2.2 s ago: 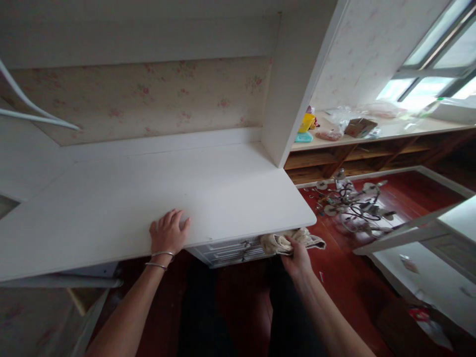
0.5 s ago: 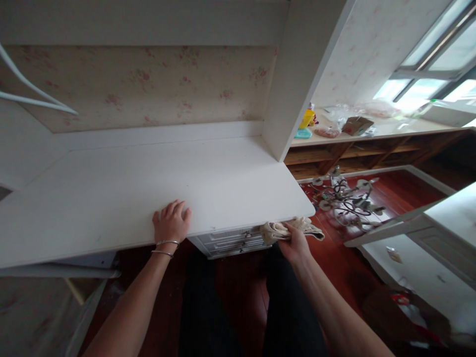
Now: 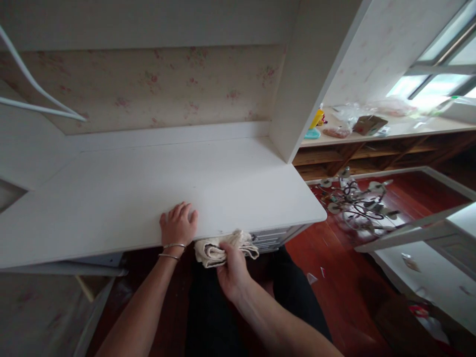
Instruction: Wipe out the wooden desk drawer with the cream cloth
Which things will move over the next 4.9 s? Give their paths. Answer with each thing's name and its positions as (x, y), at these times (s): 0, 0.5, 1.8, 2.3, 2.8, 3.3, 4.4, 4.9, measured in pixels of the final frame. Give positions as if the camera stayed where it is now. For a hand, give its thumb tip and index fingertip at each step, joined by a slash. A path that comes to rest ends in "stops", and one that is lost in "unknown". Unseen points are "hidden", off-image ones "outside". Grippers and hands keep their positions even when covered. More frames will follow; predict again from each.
folded cream cloth with dark print: (223, 248) (251, 246) (271, 240) (217, 253) (276, 243) (281, 250) (161, 185) (161, 185)
right hand: (219, 243)/(222, 233) (249, 240)/(250, 238) (267, 236)/(269, 229) (216, 252)/(218, 247) (270, 237)/(275, 237) (282, 252)/(284, 243) (155, 202)/(160, 198) (320, 197)/(320, 192)

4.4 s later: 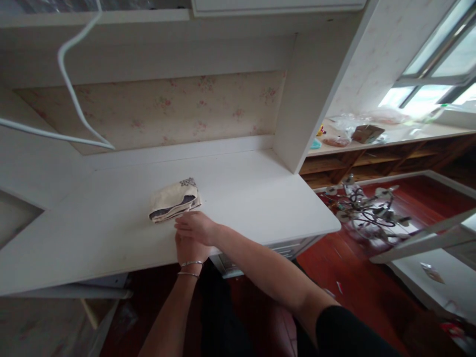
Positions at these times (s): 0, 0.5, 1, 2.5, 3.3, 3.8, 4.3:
right hand: (176, 218)/(179, 213) (333, 207)/(332, 202) (330, 212)/(325, 207) stops

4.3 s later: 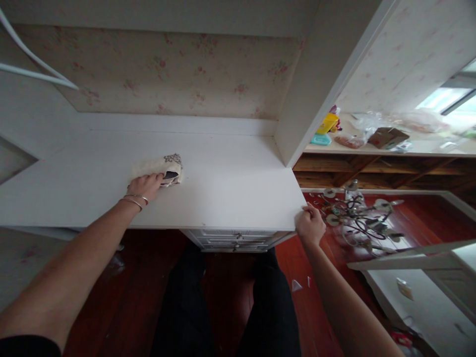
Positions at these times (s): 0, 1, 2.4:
folded cream cloth with dark print: (158, 171) (158, 186) (155, 187)
left hand: (157, 184)/(162, 178) (160, 203)/(163, 191) (158, 204)/(161, 193)
right hand: (308, 213)/(303, 207) (317, 227)/(317, 226) (235, 243)/(234, 236)

